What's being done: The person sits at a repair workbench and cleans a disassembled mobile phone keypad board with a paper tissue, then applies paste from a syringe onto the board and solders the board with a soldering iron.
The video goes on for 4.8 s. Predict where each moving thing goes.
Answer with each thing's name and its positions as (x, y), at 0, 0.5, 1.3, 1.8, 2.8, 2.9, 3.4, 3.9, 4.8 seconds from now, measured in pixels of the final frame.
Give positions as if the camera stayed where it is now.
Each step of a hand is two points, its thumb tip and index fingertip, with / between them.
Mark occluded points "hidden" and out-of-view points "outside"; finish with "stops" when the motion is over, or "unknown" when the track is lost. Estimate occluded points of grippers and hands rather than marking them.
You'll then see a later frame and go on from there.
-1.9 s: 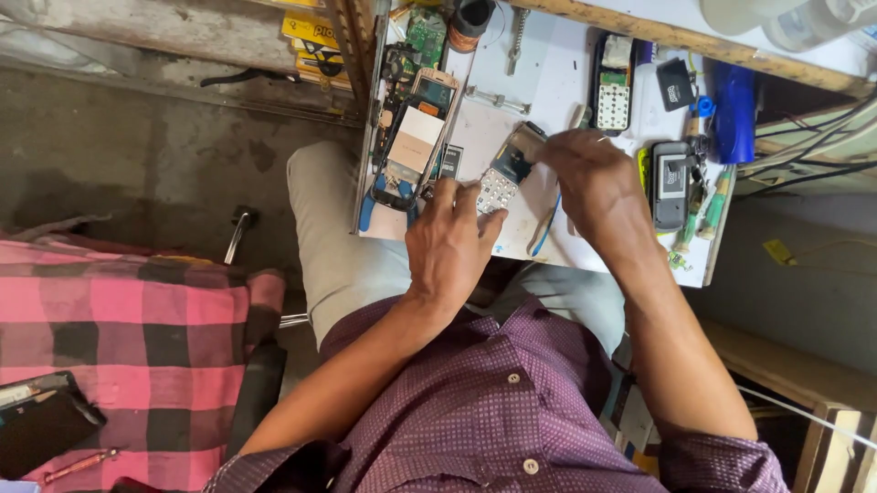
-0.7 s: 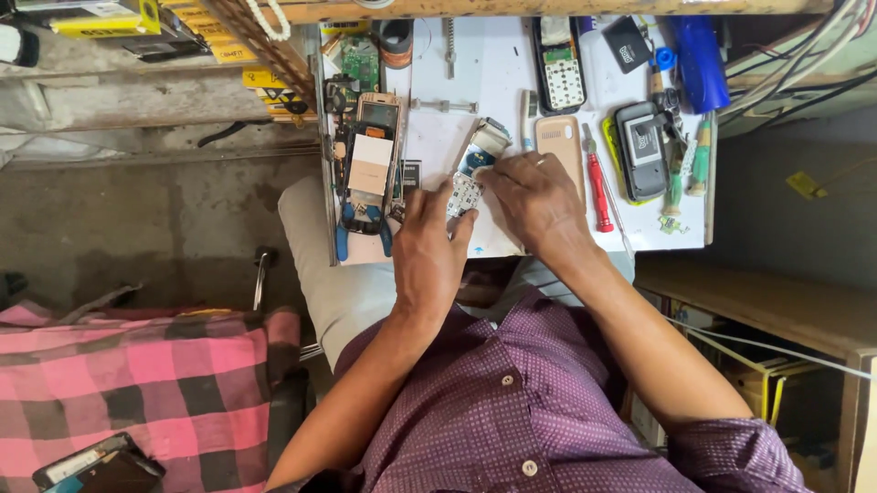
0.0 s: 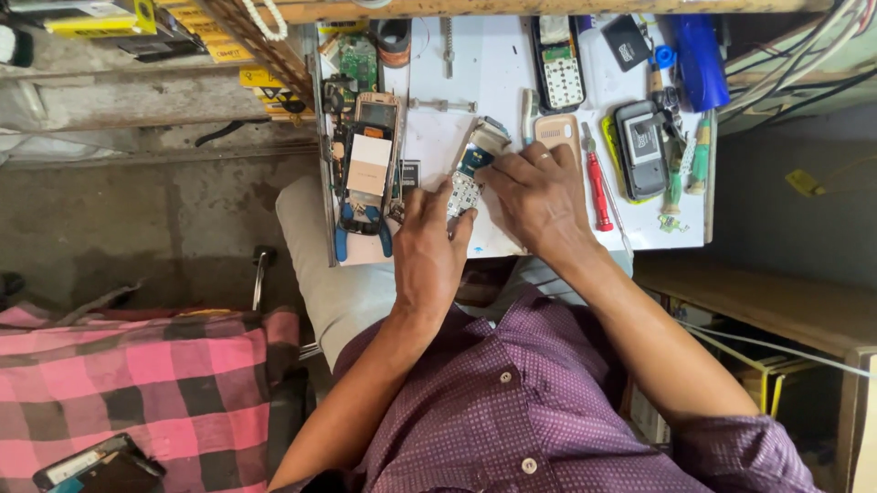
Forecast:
phone keypad circuit board: (474, 166) (459, 182) (458, 181) (451, 171) (466, 178) (471, 173) (475, 164) stops
wad of white paper tissue: hidden hidden hidden outside (743, 124) (607, 166) (492, 162) (488, 167) hidden
left hand: (471, 211)/(446, 178) (462, 223)/(439, 185) (458, 222)/(436, 190) (448, 213)/(425, 179) (462, 219)/(441, 185) (467, 217)/(445, 183) (475, 209)/(449, 174) stops
right hand: (482, 187)/(474, 166) (473, 193)/(459, 173) (491, 195)/(480, 182) outside (744, 123)/outside (611, 164)/(707, 95) (501, 177)/(501, 117) (505, 179)/(489, 165) (500, 177)/(482, 161)

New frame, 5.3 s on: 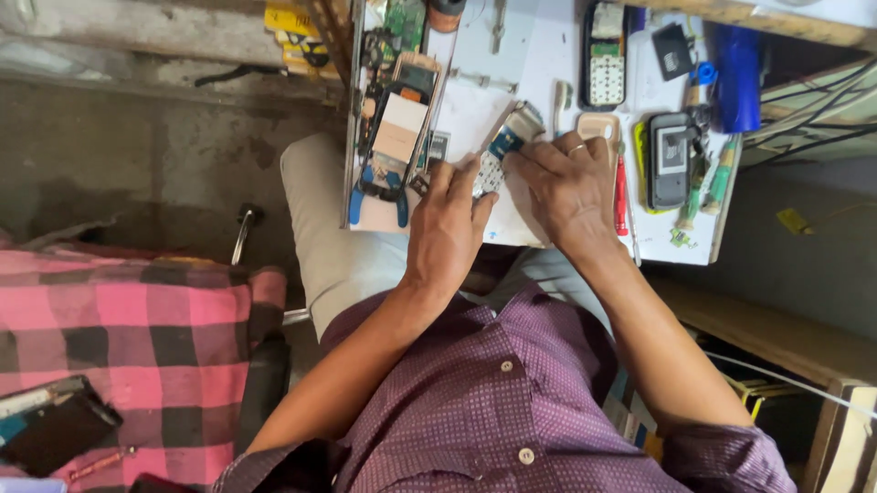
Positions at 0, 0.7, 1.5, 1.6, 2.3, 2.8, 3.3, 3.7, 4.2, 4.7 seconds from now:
phone keypad circuit board: (503, 148) (499, 148) (487, 156) (487, 156) (491, 157) (493, 156) (500, 147) (502, 150) (504, 148) (500, 154)
left hand: (493, 195)/(475, 154) (492, 196)/(474, 155) (495, 205)/(461, 165) (493, 206)/(463, 162) (501, 204)/(466, 170) (504, 203)/(468, 168) (505, 202)/(472, 167) (509, 197)/(475, 162) (506, 199)/(477, 169) (504, 198)/(476, 171)
right hand: (531, 176)/(512, 156) (520, 176)/(504, 156) (591, 202)/(599, 188) (596, 193)/(604, 177) outside outside (531, 154)/(508, 137) (528, 173)/(507, 146) (529, 168)/(507, 149) (520, 168)/(500, 148)

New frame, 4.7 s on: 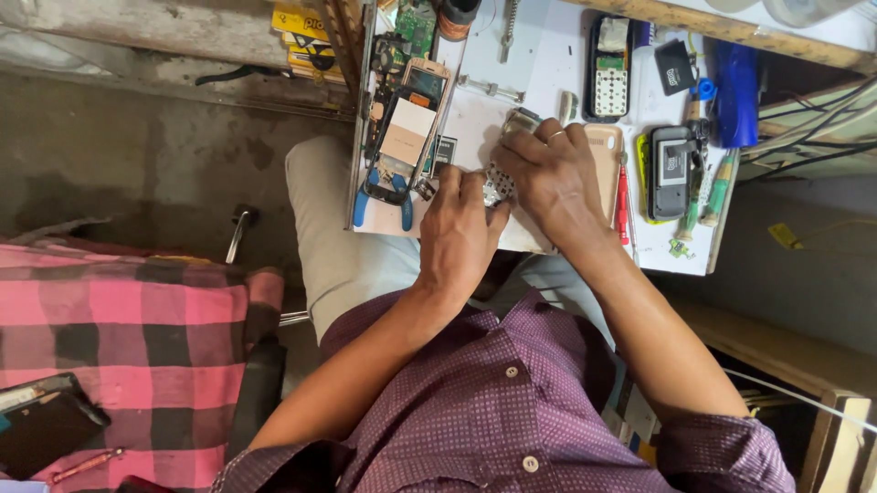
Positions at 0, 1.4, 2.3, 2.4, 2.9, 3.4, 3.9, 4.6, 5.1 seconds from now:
wad of white paper tissue: hidden hidden hidden hidden hidden hidden hidden (524, 233) (528, 209)
left hand: (507, 205)/(480, 178) (509, 206)/(482, 180) (502, 204)/(476, 176) (501, 202)/(476, 174) (500, 200)/(473, 173) (498, 196)/(470, 172) (495, 194)/(467, 171) (417, 139)/(388, 120) (409, 134)/(372, 113)
right hand: (523, 176)/(505, 155) (525, 176)/(505, 154) (516, 174)/(496, 149) (510, 183)/(501, 159) (517, 172)/(502, 153) (510, 171)/(492, 152) (507, 163)/(493, 152) (530, 230)/(526, 219) (535, 220)/(533, 208)

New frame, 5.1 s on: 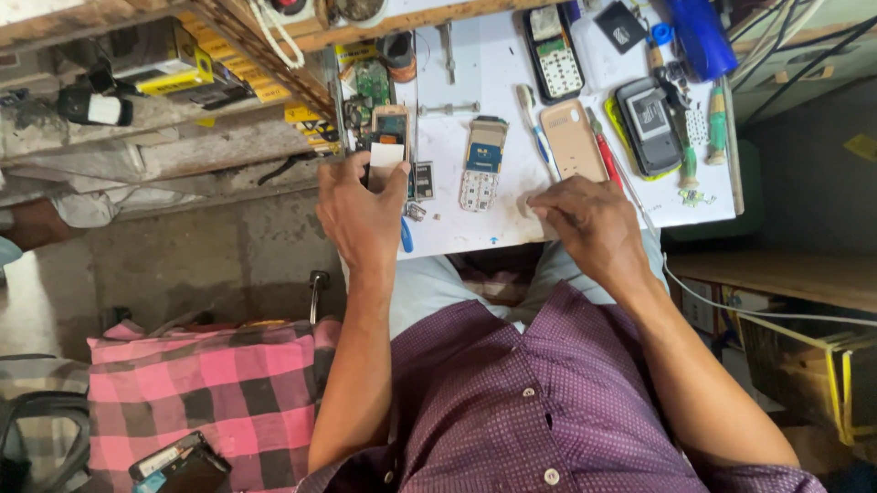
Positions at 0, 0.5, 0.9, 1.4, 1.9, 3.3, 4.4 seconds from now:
wad of white paper tissue: (530, 204) (533, 207) (541, 203) (529, 232) (484, 239) hidden (494, 241)
small phone LCD screen with white back and orange ribbon: (386, 160) (388, 161) (387, 161) (448, 244) (457, 253) stops
left hand: (404, 170)/(369, 163) (405, 166)/(372, 157) (406, 166)/(370, 153) (461, 261)/(444, 220) (469, 267)/(455, 230) (472, 266)/(461, 230) (476, 266)/(463, 247)
right hand: (541, 213)/(534, 201) (540, 208)/(537, 197) (548, 205)/(548, 194) (537, 232)/(535, 221) (498, 248)/(488, 235) (528, 233)/(519, 224) (497, 236)/(495, 227)

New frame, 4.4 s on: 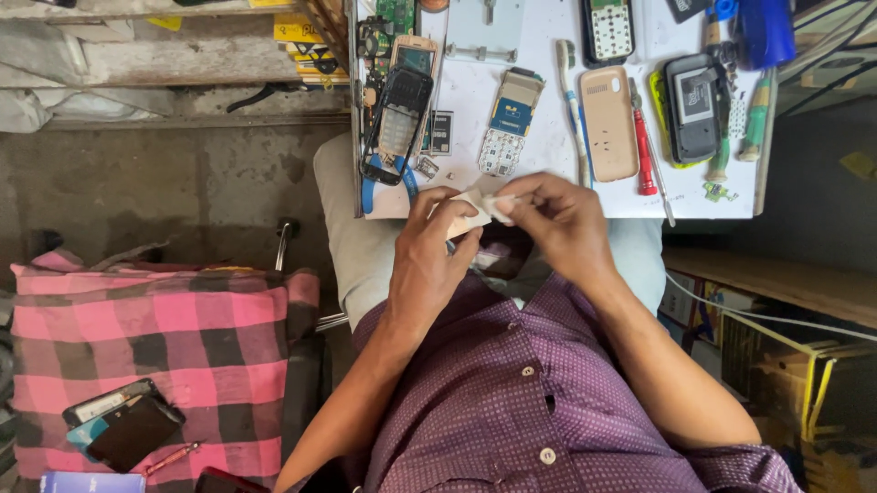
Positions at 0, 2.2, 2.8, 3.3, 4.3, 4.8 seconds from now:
wad of white paper tissue: (497, 208) hidden (487, 192) (509, 202) (504, 213) (495, 206)
left hand: (477, 232)/(467, 211) (470, 224)/(461, 181) stops
right hand: (502, 203)/(500, 194) (709, 7)/(701, 5) (508, 205)/(489, 188) (541, 214)/(511, 198) (536, 222)/(505, 204) (525, 220)/(499, 208)

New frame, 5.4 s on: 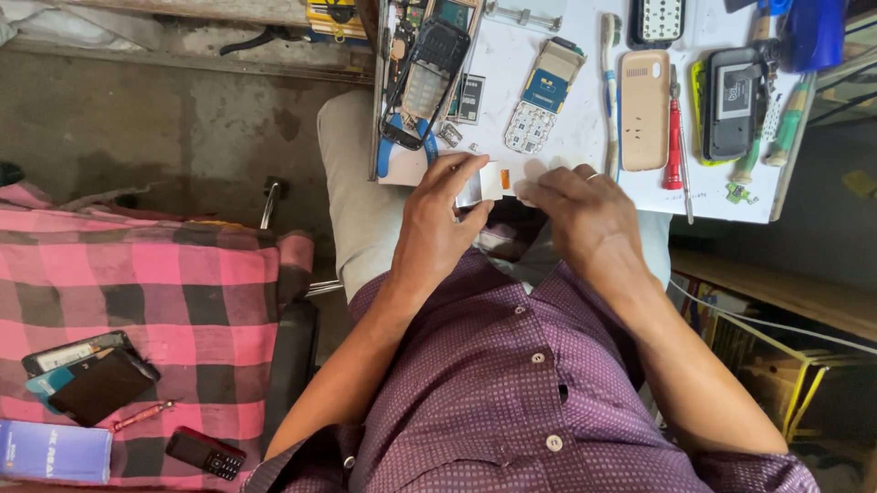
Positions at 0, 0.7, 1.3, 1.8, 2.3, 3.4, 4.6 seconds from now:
wad of white paper tissue: (523, 196) (521, 182) (546, 194) (528, 200) (523, 212) (498, 176) (499, 177)
small phone LCD screen with white back and orange ribbon: (481, 183) (480, 183) (479, 185) (475, 171) (466, 182) (459, 188) (460, 186)
left hand: (488, 203)/(485, 154) (487, 205)/(484, 156) (488, 203)/(484, 155) (450, 174)/(473, 177) (471, 193)/(476, 187) (464, 186)/(472, 191) (466, 181)/(464, 197)
right hand: (559, 206)/(527, 186) (547, 194)/(526, 181) (566, 206)/(550, 186) (534, 206)/(529, 192) (529, 219)/(525, 203) (526, 199)/(499, 177) (538, 195)/(502, 174)

